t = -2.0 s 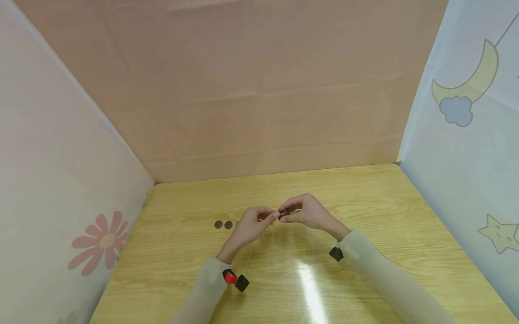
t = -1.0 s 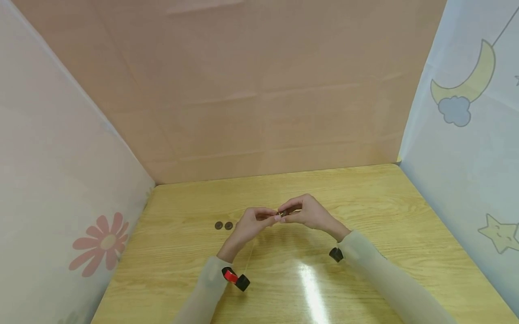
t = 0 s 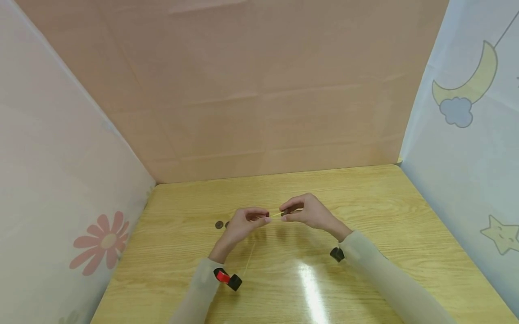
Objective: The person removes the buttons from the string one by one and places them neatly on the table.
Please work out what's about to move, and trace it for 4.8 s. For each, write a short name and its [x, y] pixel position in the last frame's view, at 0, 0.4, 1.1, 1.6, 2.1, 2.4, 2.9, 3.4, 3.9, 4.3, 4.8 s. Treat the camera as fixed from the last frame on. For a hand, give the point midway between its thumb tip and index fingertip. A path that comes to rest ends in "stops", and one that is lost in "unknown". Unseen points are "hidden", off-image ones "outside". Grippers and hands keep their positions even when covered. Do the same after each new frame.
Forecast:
dark red button: [267, 214] [261, 214] [251, 213] [237, 214] [217, 216] [212, 220] [210, 222] stops
left hand: [274, 219] [268, 219] [256, 217] [242, 218] [222, 220] [216, 224] [214, 226] [213, 228] [212, 228] [212, 226] [215, 213]

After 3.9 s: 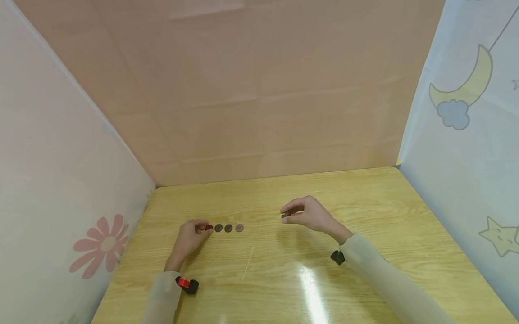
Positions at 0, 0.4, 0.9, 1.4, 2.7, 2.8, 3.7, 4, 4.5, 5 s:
brown button: hidden hidden hidden hidden [281, 213] [281, 213] [279, 214] [273, 214] [265, 213] [255, 213]
left hand: [212, 230] [211, 228] [214, 216] [247, 210] [285, 218] [285, 218] [284, 219] [280, 218] [271, 217] [260, 217]

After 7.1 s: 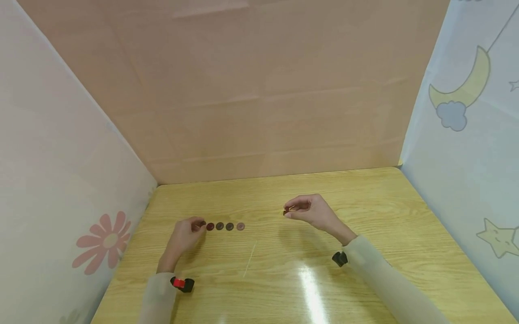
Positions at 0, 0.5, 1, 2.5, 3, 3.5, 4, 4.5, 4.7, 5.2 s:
left hand: [206, 226] [203, 228] [205, 229] [222, 215] [248, 213] [272, 213] [284, 215] stops

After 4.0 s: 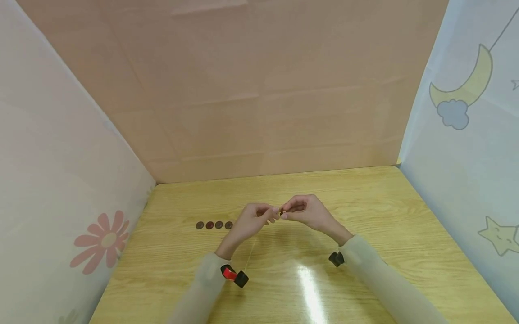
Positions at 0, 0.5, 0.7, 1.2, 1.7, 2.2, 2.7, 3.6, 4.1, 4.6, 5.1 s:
dark red button: [281, 212] [281, 213] [280, 214] [278, 215] [277, 216] [273, 215] [265, 212] [254, 213] [245, 212] [221, 211] [198, 216]
left hand: [283, 214] [285, 217] [285, 217] [285, 217] [284, 215] [280, 213] [271, 212] [257, 213] [249, 212] [225, 212] [202, 218]

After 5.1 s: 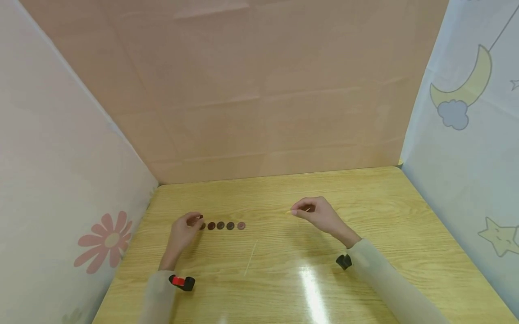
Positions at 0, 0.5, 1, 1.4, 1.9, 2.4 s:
dark red button: [200, 217] [190, 224] stops
thin yellow string: [285, 212] [285, 211] [284, 211] [283, 211] [285, 213] [297, 219]
left hand: [203, 218] [193, 228] stops
right hand: [296, 214] [295, 213] [293, 214] [293, 213] [294, 215] [307, 220]

